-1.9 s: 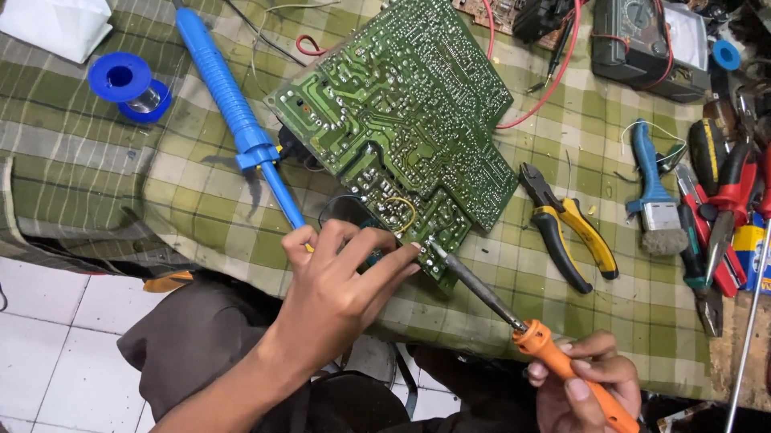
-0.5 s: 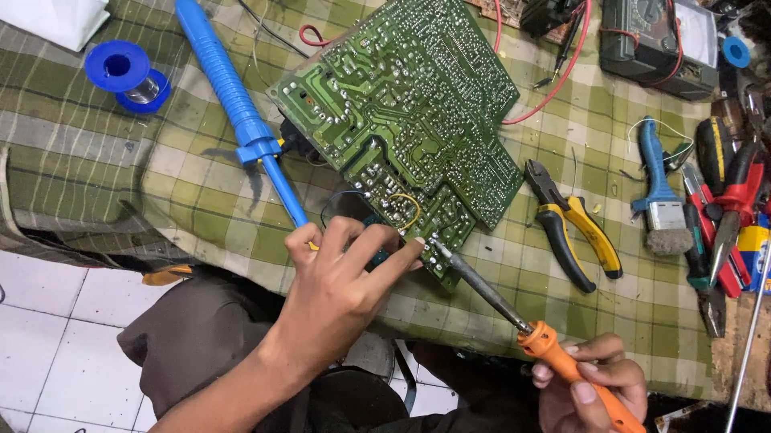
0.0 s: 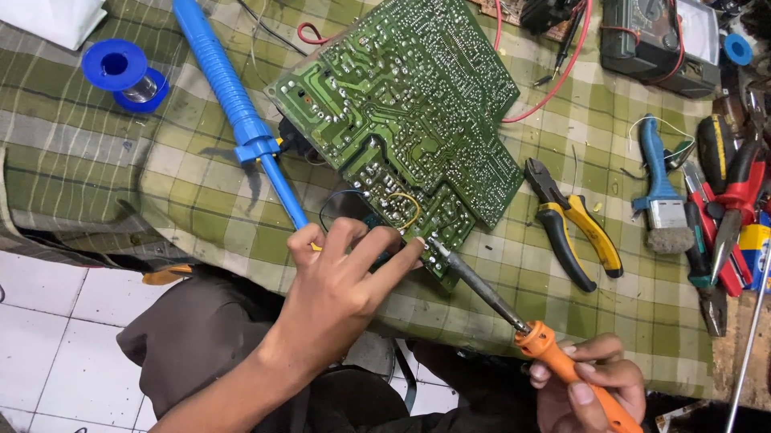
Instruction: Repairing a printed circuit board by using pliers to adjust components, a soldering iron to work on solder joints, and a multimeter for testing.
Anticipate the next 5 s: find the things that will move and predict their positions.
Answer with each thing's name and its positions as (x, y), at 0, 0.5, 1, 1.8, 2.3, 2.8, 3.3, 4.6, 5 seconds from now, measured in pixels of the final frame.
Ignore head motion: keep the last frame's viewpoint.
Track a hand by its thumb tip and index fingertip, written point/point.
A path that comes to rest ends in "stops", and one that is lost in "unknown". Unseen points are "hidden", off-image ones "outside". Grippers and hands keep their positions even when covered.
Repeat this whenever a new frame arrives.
left hand: (359, 251)/(414, 251) (354, 251)/(413, 249) (361, 248)/(413, 247) (369, 246)/(410, 251) (375, 243)/(408, 249) (391, 248)/(437, 235) stops
right hand: (580, 384)/(583, 376) (582, 382)/(583, 379) (580, 385)/(582, 380) (576, 389)/(578, 386) (572, 388)/(576, 387) (573, 390)/(577, 389) (569, 393)/(576, 397) stops

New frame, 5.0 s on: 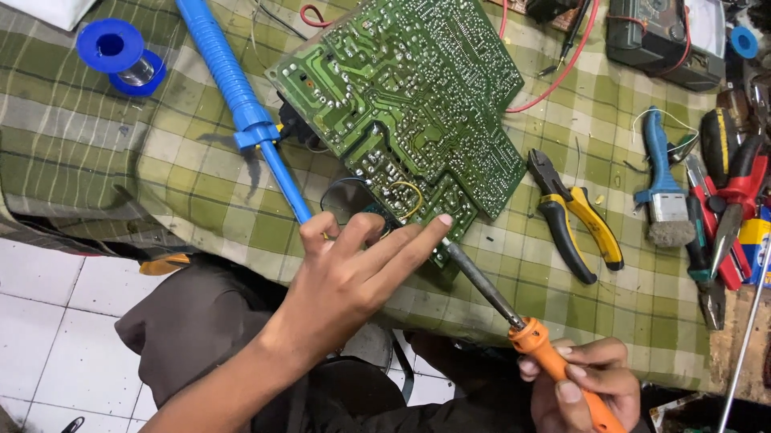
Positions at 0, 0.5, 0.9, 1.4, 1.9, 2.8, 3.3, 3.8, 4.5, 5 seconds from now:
orange-handled soldering iron: (530, 337) (532, 340) (534, 338) (587, 348) (623, 353) (668, 371) (603, 356) (560, 337) (544, 332) (538, 333)
left hand: (392, 238)/(442, 219) (394, 237)/(439, 218) (392, 236)/(437, 218) (392, 237)/(438, 216) (390, 230)/(439, 216) (429, 250)/(440, 231) (245, 307)/(261, 261) (386, 290)/(389, 262) (415, 246)/(418, 235) (422, 247)/(417, 232)
right hand: (568, 383)/(574, 383) (574, 388)/(578, 387) (575, 387)/(578, 385) (628, 394)/(638, 397) (655, 394)/(667, 398) (715, 427)/(713, 418) (649, 411)/(652, 406) (601, 379)/(612, 382) (586, 375)/(595, 372) (576, 376)/(587, 370)

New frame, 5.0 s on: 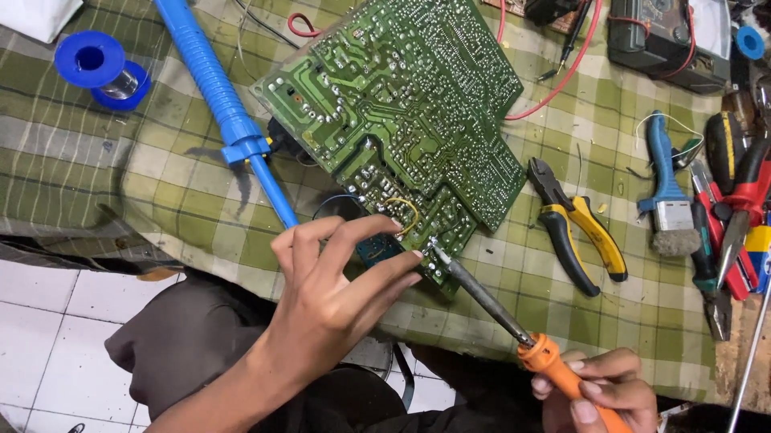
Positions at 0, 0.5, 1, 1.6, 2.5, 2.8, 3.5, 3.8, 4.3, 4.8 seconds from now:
orange-handled soldering iron: (540, 355) (544, 357) (537, 355) (538, 356) (538, 357) (539, 359) outside outside outside outside
left hand: (418, 273)/(412, 257) (414, 275)/(410, 259) (405, 274)/(416, 266) (415, 277)/(412, 263) (411, 274)/(413, 261) (414, 275)/(412, 261) (344, 243)/(340, 226) (346, 240)/(345, 226) (361, 228)/(361, 215) (362, 219)/(362, 203)
right hand: (580, 401)/(591, 396) (592, 406)/(598, 406) (583, 402)/(586, 401) (583, 405)/(587, 403) (584, 408)/(587, 407) (582, 408)/(591, 409) outside outside outside outside

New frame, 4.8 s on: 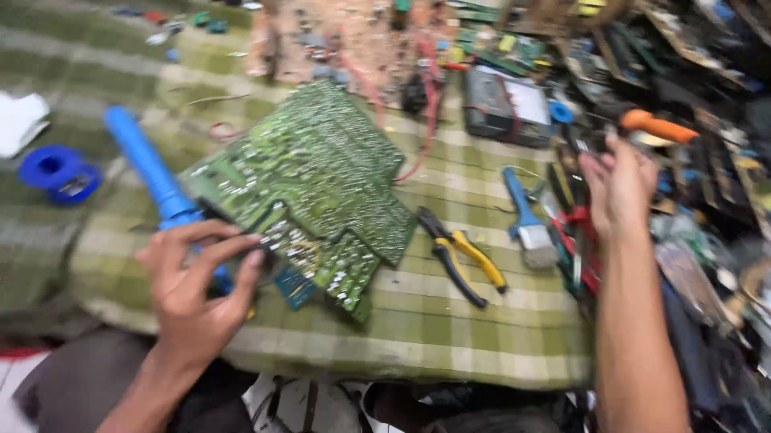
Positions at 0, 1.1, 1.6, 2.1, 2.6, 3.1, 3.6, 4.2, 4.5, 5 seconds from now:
yellow and black cutting pliers: (448, 245) (448, 273) (391, 314) (390, 312) (387, 313) (388, 319) (418, 298) (411, 290) (410, 294) (469, 240)
left hand: (255, 252)/(253, 240) (304, 304)/(299, 296) (302, 306)/(298, 302) (300, 303)/(296, 299) (302, 302)/(298, 298) (278, 295)/(279, 283) (275, 298)/(277, 289) (306, 302)/(301, 296) (309, 301)/(307, 299) (296, 281)/(290, 263)
right hand: (611, 138)/(620, 149) (432, 309)/(438, 289) (368, 334)/(387, 334) (367, 333)/(383, 329) (363, 334)/(381, 330) (355, 348)/(379, 294) (408, 315)/(412, 285) (405, 312)/(403, 290) (401, 316)/(399, 287) (460, 253)/(487, 219)

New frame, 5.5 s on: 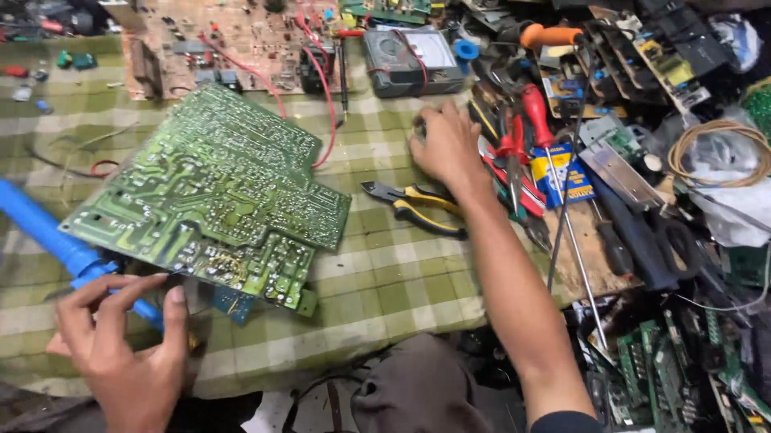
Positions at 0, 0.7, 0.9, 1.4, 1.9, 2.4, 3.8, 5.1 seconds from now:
gray analog multimeter: (412, 60) (375, 77) (377, 84) (425, 85) (444, 61) (413, 31) (434, 33) (404, 78)
black test probe: (343, 84) (385, 34) (383, 77) (379, 185) (379, 185) (379, 185) hidden hidden
left hand: (174, 290)/(160, 278) (118, 317)/(105, 309) (152, 316)/(135, 301) (388, 122)/(388, 103) (433, 44)/(364, 19) (373, 36)/(390, 48) (346, 378)/(390, 334) unknown
right hand: (413, 137)/(418, 122) (387, 32)/(385, 48) (397, 116)/(392, 135) (423, 135)/(435, 115) (443, 108)/(460, 90) (600, 98)/(565, 55) (515, 46)/(480, 52) (444, 73)/(449, 90)

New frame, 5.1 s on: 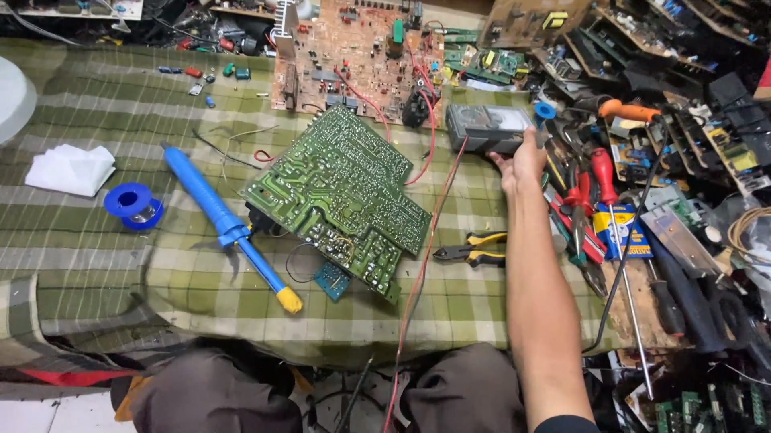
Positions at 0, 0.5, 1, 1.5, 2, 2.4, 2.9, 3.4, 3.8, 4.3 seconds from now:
red test probe: hidden (381, 428) (388, 289) (467, 246) (451, 282) (532, 202) (450, 186) (489, 162) (411, 192) (397, 202)
black test probe: hidden (359, 392) (386, 284) (381, 240) (390, 320) (498, 237) (392, 191) (286, 188) (288, 192) (308, 202)
right hand: (532, 128)/(529, 142) (492, 275)/(470, 241) (399, 359)/(389, 317) (425, 291)/(419, 293) (398, 334)/(412, 338) (478, 240)/(471, 243) (400, 204)/(400, 205) (462, 142)/(459, 142) (375, 194)/(380, 191) (361, 207)/(368, 207)

